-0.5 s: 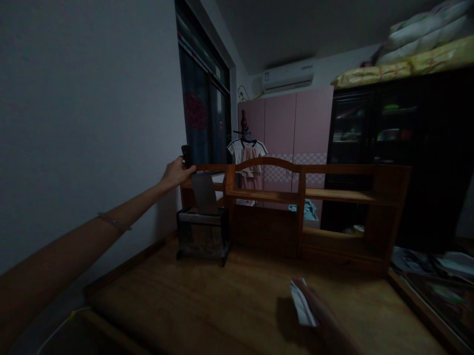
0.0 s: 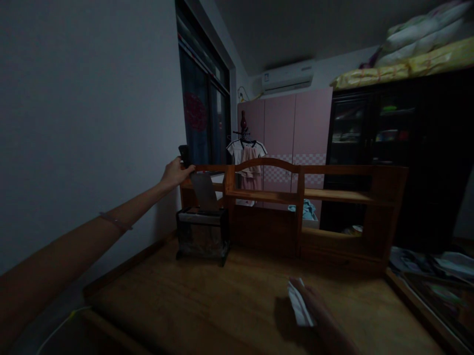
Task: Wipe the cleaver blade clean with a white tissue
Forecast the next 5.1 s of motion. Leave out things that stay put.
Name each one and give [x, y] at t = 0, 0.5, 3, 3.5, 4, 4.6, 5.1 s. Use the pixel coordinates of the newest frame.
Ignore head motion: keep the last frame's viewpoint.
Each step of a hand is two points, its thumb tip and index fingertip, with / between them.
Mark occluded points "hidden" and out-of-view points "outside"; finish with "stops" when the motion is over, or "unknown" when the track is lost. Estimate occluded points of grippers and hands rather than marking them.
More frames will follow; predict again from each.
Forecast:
steel cleaver with black handle: [201, 186] [200, 187] [203, 211] stops
steel cleaver with black handle: hidden hidden [210, 209] [209, 207] [218, 167] [284, 249] [299, 280]
white tissue: [300, 304] hidden [299, 304] [298, 304] [299, 303] [297, 296] [315, 301]
left hand: [195, 167]/[188, 161] [194, 169]/[189, 164] [217, 198]/[210, 191] [214, 188]/[207, 184] [225, 135]/[207, 132] [248, 238]/[237, 231] [264, 280]/[252, 273]

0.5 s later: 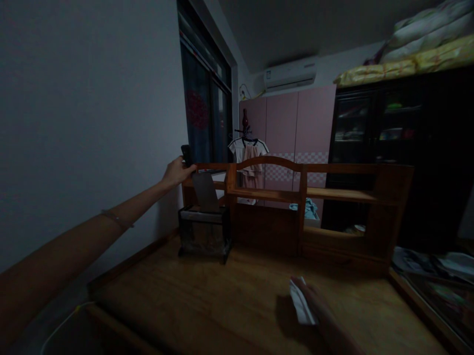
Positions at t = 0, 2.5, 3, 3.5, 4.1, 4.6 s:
steel cleaver with black handle: [202, 185] [205, 209] stops
steel cleaver with black handle: hidden [212, 208] [211, 205] [220, 165] [287, 248] [300, 279]
white tissue: hidden [301, 302] [300, 302] [300, 301] [298, 294] [316, 300]
left hand: [196, 167]/[190, 162] [218, 196]/[212, 190] [215, 186]/[209, 182] [227, 132]/[209, 129] [250, 236]/[239, 230] [266, 278]/[254, 271]

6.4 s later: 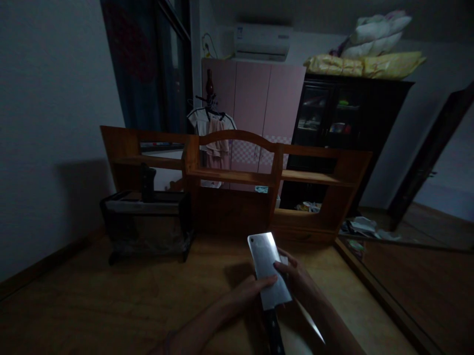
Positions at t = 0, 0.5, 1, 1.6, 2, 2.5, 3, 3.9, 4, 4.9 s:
steel cleaver with black handle: [269, 280] [266, 283] [265, 285] [266, 287] [266, 288] [267, 290] [267, 289] [263, 291] stops
white tissue: [284, 260] [283, 261] [290, 264] [287, 276] [280, 278] [271, 282] [269, 280] [257, 268] [257, 267] [260, 263]
left hand: [276, 276]/[281, 284] [269, 268]/[271, 267] [270, 268]/[270, 266] [269, 268]/[270, 264] [273, 274]/[272, 262] [275, 287]/[275, 269] [261, 284]/[270, 271] [250, 246]/[269, 253] stops
right hand: [278, 263]/[274, 248] [288, 252]/[281, 246] [296, 247]/[286, 247] [282, 256]/[284, 247] [281, 253]/[280, 239] [290, 250]/[285, 238] unknown

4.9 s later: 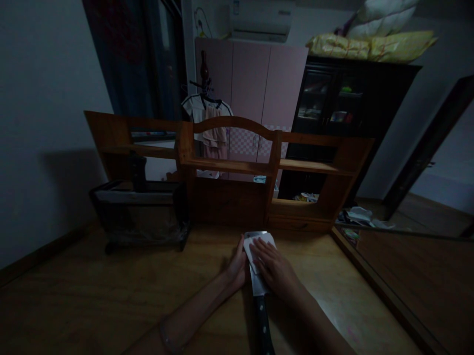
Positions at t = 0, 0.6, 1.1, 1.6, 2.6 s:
white tissue: [256, 251] [264, 246] [262, 246] [270, 239] [255, 253]
right hand: [258, 262]/[250, 245] [261, 255]/[258, 237] [260, 255]/[256, 237] [276, 250]/[272, 230] [251, 271]/[251, 244]

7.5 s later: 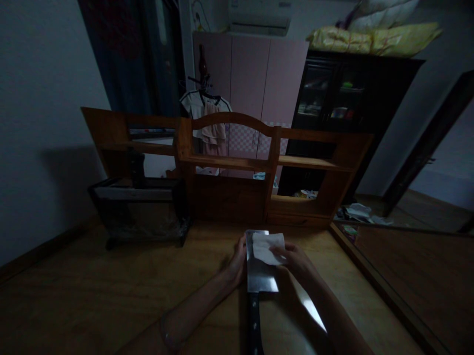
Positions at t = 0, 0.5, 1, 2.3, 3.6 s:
white tissue: [268, 248] [275, 241] [257, 238] [253, 242] [256, 244]
right hand: [272, 248]/[271, 249] [279, 243]/[276, 244] [271, 251]/[259, 234] [250, 262]/[251, 237] [259, 254]/[260, 237]

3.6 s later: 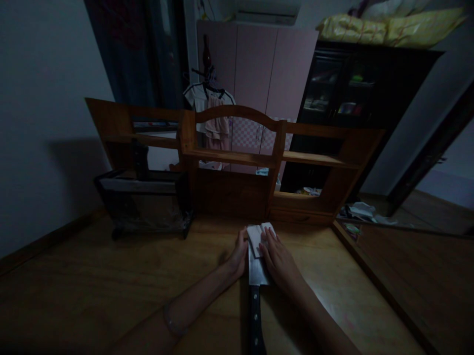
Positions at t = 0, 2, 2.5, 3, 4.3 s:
white tissue: [258, 239] hidden [273, 228] [254, 237] [257, 232]
left hand: [249, 229]/[262, 231] [249, 229]/[264, 241] unknown

